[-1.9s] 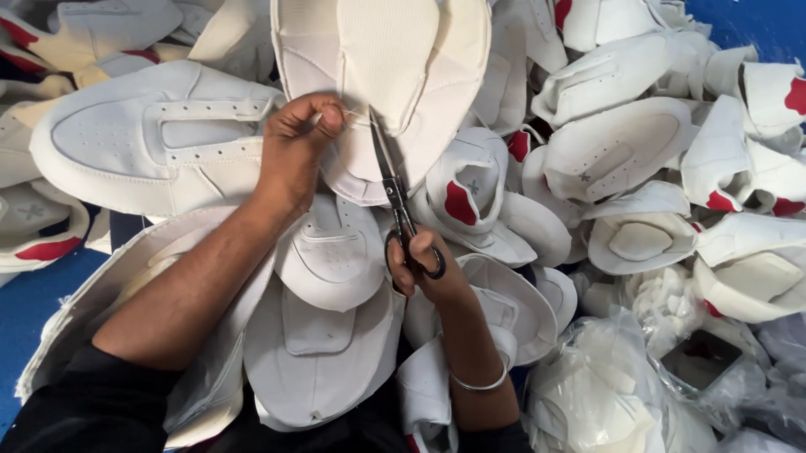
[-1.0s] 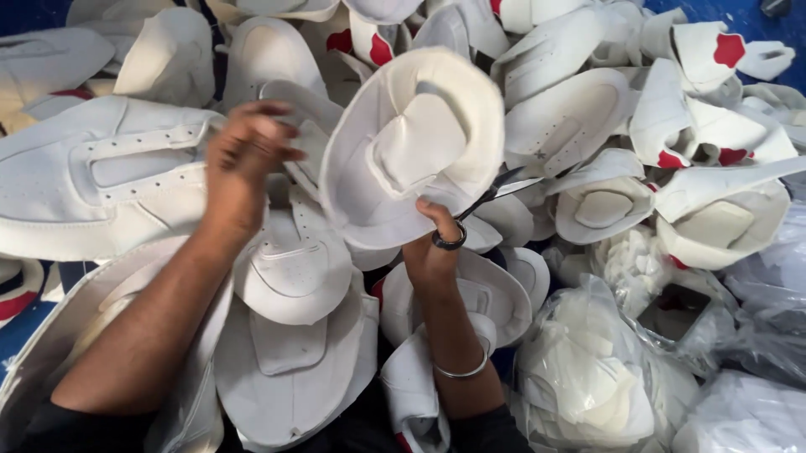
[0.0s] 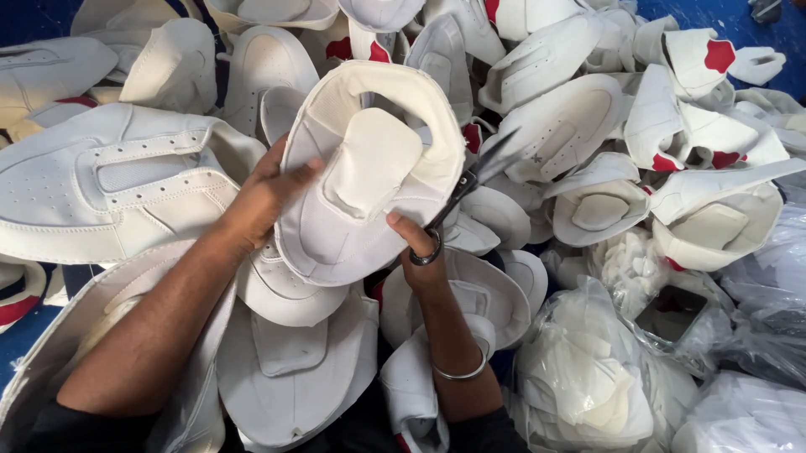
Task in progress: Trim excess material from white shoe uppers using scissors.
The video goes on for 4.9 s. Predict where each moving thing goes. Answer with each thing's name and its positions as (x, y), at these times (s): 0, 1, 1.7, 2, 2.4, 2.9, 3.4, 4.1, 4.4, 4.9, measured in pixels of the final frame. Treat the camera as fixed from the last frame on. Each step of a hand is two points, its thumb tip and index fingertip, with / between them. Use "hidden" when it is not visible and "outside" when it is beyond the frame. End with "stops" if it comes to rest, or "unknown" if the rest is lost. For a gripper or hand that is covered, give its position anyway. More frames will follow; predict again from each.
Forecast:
black-handled scissors: (463, 186) (601, 197) (442, 184) (447, 202) (504, 251) (418, 166) (373, 188) (371, 188) (402, 168) (465, 184)
white shoe upper with red heel: (419, 180) (419, 180) (423, 172) (422, 169) (386, 188) (281, 84) (264, 77) (263, 77) (202, 65) (341, 153)
left hand: (312, 156)/(312, 133) (310, 148)/(314, 153) (330, 168)/(328, 166) (338, 177)/(332, 168) (353, 258)/(370, 183) (288, 140)/(273, 101) (262, 122)/(240, 90) (271, 128)/(256, 97) (242, 119)/(219, 87) (279, 144)/(306, 134)
right hand: (391, 227)/(387, 219) (588, 182)/(569, 177) (397, 197)/(438, 177) (414, 196)/(440, 186) (390, 286)/(418, 255) (393, 194)/(375, 215) (420, 208)/(349, 249) (408, 211)/(359, 248) (430, 200)/(395, 229) (413, 208)/(398, 178)

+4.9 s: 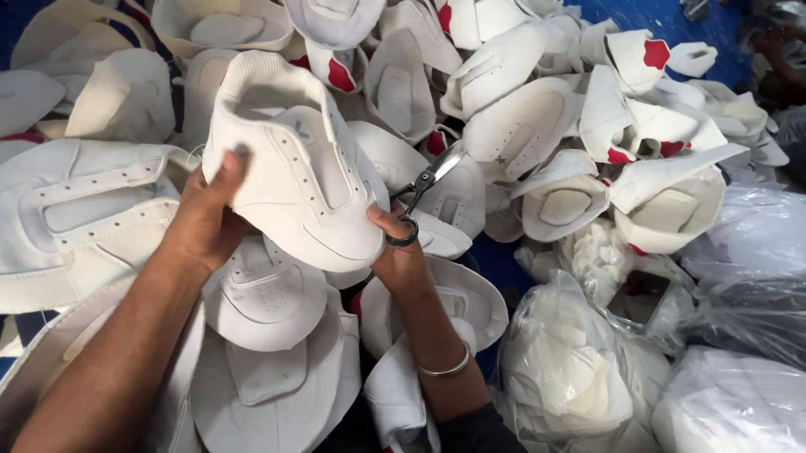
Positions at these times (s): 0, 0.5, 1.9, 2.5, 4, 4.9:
black-handled scissors: (423, 184) (417, 184) (417, 185) (336, 194) (332, 214) (326, 215)
white shoe upper with red heel: (296, 164) (295, 139) (324, 140) (223, 114) (224, 120) (248, 134)
left hand: (230, 160)/(260, 149) (311, 239)/(315, 198) (296, 215)/(298, 178) (237, 167)/(223, 126) (229, 165)/(231, 130) (235, 163)/(246, 144)
right hand: (375, 211)/(357, 184) (352, 219)/(346, 198) (344, 222)/(354, 211) (353, 242)/(338, 261) (397, 242)/(367, 281) (381, 248)/(363, 280)

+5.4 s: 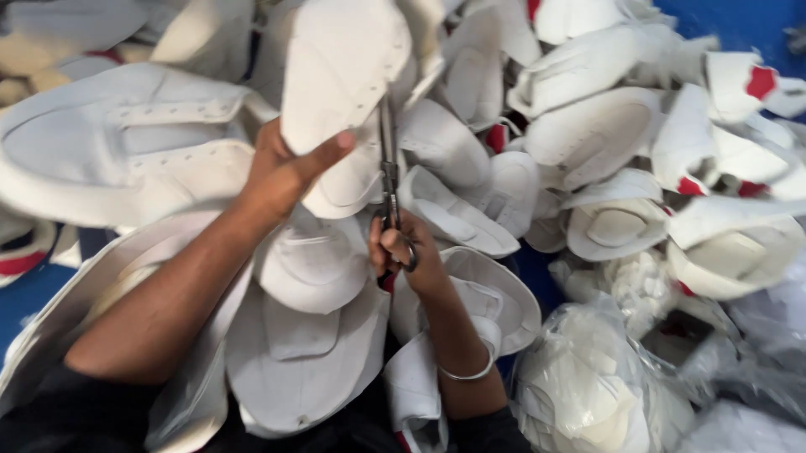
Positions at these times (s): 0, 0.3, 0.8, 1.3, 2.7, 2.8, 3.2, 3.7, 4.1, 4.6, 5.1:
black-handled scissors: (389, 179) (417, 177) (486, 185) (505, 190) (502, 195) (505, 197) (445, 168) (376, 190) (387, 183) (369, 195) (377, 192)
white shoe upper with red heel: (353, 88) (355, 84) (426, 157) (433, 139) (413, 140) (414, 140) (345, 72) (335, 69) (343, 70) (357, 73) (363, 75)
left hand: (346, 141)/(349, 126) (344, 134)/(336, 112) (384, 250)/(401, 224) (361, 148)/(362, 124) (362, 171)/(363, 163) (365, 173)/(366, 170) (331, 125)/(326, 124) (320, 113)/(317, 116) (320, 115)/(316, 116) (324, 119)/(321, 123) (325, 122)/(322, 125)
right hand: (386, 233)/(374, 238) (418, 240)/(388, 235) (428, 204)/(418, 190) (423, 219)/(427, 212) (419, 212)/(408, 207) (422, 211)/(410, 204) (432, 215)/(411, 226) (401, 233)/(380, 258) (435, 233)/(395, 259) (420, 245)/(387, 265) (425, 241)/(381, 257)

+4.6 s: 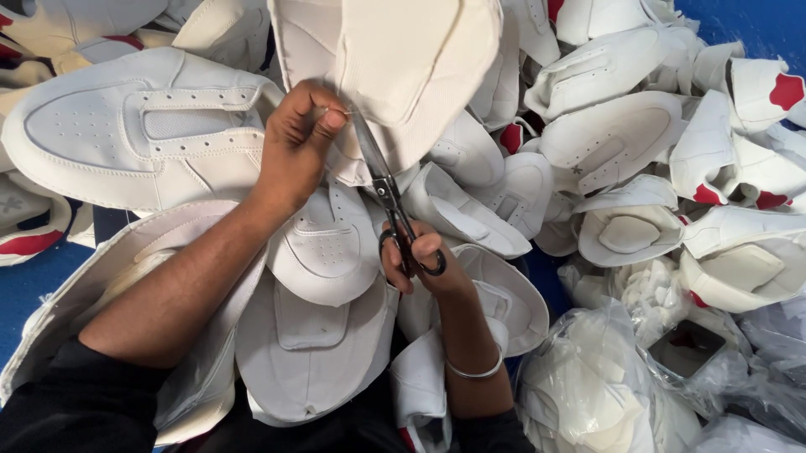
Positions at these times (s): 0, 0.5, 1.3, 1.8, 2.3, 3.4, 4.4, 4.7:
black-handled scissors: (385, 191) (393, 189) (425, 189) (504, 186) (588, 199) (635, 176) (556, 185) (533, 173)
white shoe upper with red heel: (382, 69) (388, 71) (378, 73) (446, 136) (695, 78) (796, 117) stops
white shoe upper with red heel: (463, 148) (463, 148) (463, 148) (463, 148) (463, 148) (516, 98) (463, 107) (422, 122)
left hand: (344, 114)/(341, 118) (344, 117)/(341, 121) (345, 113)/(342, 116) (363, 145)/(380, 140) (303, 97)/(310, 93) (354, 127)/(348, 119) (367, 145)/(349, 127) (433, 356)/(441, 325)
right hand: (435, 244)/(399, 263) (440, 239)/(394, 254) (473, 241)/(413, 241) (427, 213)/(430, 197) (609, 223)/(599, 165) (554, 152)/(581, 163) (480, 164)/(493, 133) (455, 170)/(453, 149)

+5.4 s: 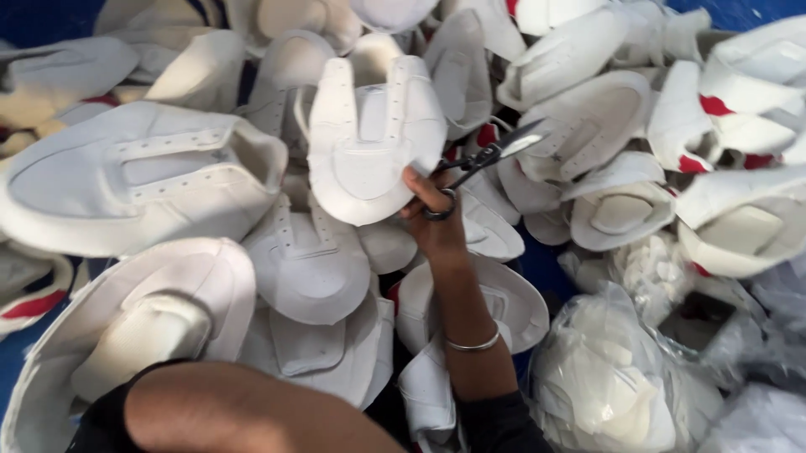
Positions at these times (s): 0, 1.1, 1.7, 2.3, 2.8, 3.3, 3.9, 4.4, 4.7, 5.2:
black-handled scissors: (485, 156) (394, 189) (342, 162) (342, 168) (347, 156) (376, 170) (477, 190) (490, 158) (505, 170) (518, 175)
white shoe upper with red heel: (374, 132) (332, 61) (256, 53) (245, 49) (248, 53) (273, 58) (414, 148) (397, 131) (416, 130) (412, 113)
left hand: (374, 428)/(392, 410) (275, 104)/(282, 95) (188, 73)/(204, 59) (182, 71)/(193, 58) (186, 75)/(196, 61) (204, 80)/(214, 57) (353, 166)/(352, 130) (367, 173)/(381, 163) (329, 138)/(325, 102) (378, 188)/(361, 119)
right hand: (413, 177)/(416, 177) (373, 180)/(363, 183) (334, 222)/(379, 213) (341, 216)/(378, 214) (335, 213)/(384, 196) (355, 194)/(381, 206) (481, 165)/(457, 152) (469, 190)/(439, 132) (464, 177)/(458, 130) (438, 185)/(454, 143)

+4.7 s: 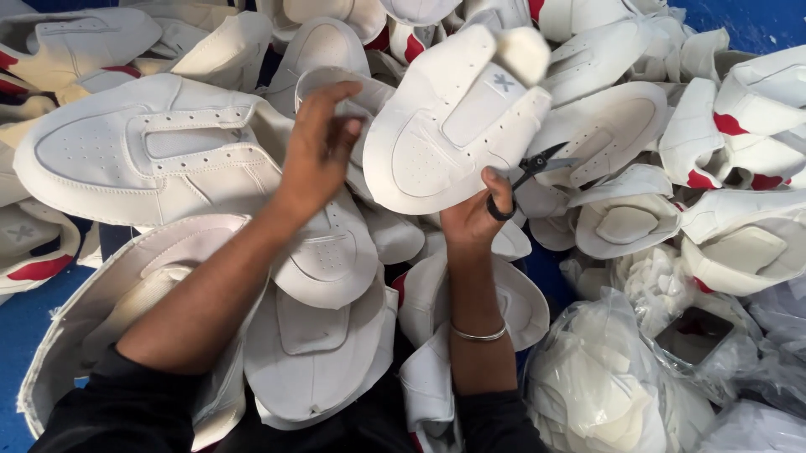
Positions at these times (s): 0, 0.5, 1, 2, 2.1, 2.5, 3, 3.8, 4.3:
black-handled scissors: (531, 167) (545, 173) (544, 176) (532, 171) (536, 172) (513, 156) (384, 173) (392, 163) (375, 171)
white shoe upper with red heel: (451, 120) (450, 102) (446, 91) (428, 111) (428, 119) (412, 112) (340, 58) (343, 62) (339, 73)
left hand: (356, 124)/(355, 86) (402, 178)/(391, 107) (394, 159)/(388, 121) (376, 148)/(372, 139) (376, 147)/(376, 140) (361, 131)/(358, 128) (296, 80)/(291, 78) (308, 88)/(304, 85) (319, 97)/(316, 93)
right hand: (490, 172)/(485, 123) (463, 178)/(481, 137) (460, 176)/(485, 138) (445, 173)/(459, 156) (444, 169)/(460, 148) (438, 159)/(446, 155) (435, 219)/(398, 241) (450, 207)/(412, 238) (446, 215)/(401, 245)

